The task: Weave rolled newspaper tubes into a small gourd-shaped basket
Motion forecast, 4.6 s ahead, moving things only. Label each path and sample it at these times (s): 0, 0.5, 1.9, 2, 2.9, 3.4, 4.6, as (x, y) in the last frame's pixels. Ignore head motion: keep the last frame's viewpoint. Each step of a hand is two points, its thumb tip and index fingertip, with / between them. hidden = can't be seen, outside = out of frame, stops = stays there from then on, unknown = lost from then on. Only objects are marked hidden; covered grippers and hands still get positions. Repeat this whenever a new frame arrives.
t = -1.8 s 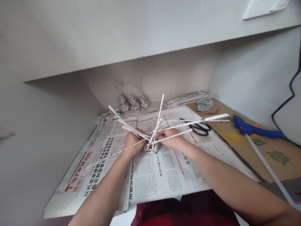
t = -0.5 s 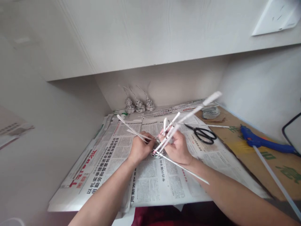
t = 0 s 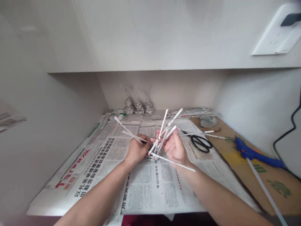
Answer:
right hand: (175, 130)/(160, 132) (169, 130)/(173, 124) (159, 139)/(157, 143) (158, 140)/(158, 144) (159, 142)/(155, 144) (156, 140)/(157, 141) (158, 140)/(158, 140)

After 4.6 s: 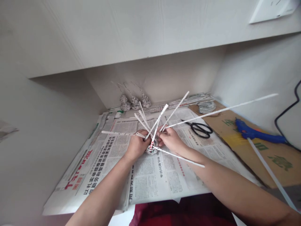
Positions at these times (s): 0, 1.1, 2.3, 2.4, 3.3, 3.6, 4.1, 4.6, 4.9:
right hand: (157, 133)/(157, 133) (156, 137)/(154, 135) (160, 126)/(161, 127) (158, 126)/(160, 129) (156, 138)/(157, 137) (158, 140)/(160, 140) (158, 139)/(161, 141) (159, 139)/(162, 139) (162, 135)/(164, 141)

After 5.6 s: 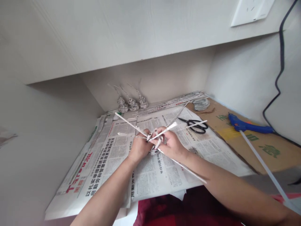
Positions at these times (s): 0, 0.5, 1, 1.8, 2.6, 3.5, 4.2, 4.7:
left hand: (152, 141)/(152, 140) (154, 139)/(154, 141) (154, 139)/(156, 136) (153, 138)/(158, 136) (149, 139)/(153, 135) (156, 138)/(154, 138) stops
right hand: (154, 140)/(154, 138) (160, 135)/(163, 134) (160, 133)/(163, 130) (161, 129)/(159, 126) (158, 138)/(160, 140) (157, 138)/(157, 137) (159, 139)/(156, 139) unknown

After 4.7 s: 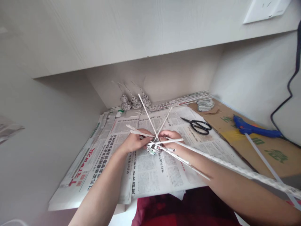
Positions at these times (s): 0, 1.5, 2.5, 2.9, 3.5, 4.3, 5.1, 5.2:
partly woven newspaper basket with long spokes: (154, 148) (156, 147) (157, 145) (160, 147) (161, 143) (160, 145) stops

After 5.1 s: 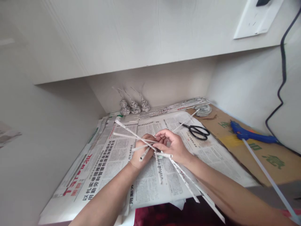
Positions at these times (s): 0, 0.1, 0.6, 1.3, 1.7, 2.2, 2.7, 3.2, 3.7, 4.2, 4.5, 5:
left hand: (156, 144)/(159, 145) (156, 144)/(158, 144) (159, 144)/(161, 147) (153, 139)/(155, 139) (155, 142)/(157, 141) (152, 141)/(155, 140) (150, 140)/(152, 140) (152, 142)/(155, 142) (155, 143)/(157, 143) (155, 143)/(158, 143) (153, 143)/(155, 144) (153, 141)/(156, 140)
right hand: (154, 147)/(156, 138) (156, 144)/(156, 139) (160, 139)/(159, 139) (161, 138)/(159, 137) (160, 142)/(156, 140) (159, 137)/(156, 139) (162, 135)/(161, 144) (159, 143)/(156, 142) (159, 144)/(162, 131) (157, 141)/(156, 136) (161, 141)/(159, 142) (161, 142)/(161, 143)

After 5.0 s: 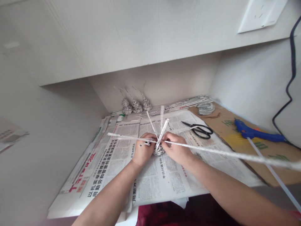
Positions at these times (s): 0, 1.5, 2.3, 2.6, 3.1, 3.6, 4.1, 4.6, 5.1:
left hand: (155, 140)/(158, 139) (156, 138)/(158, 137) (153, 137)/(155, 137) (157, 143)/(157, 137) (153, 149)/(157, 137) (157, 143)/(156, 142) (155, 142)/(156, 142) (156, 143)/(157, 143) (158, 142)/(159, 142)

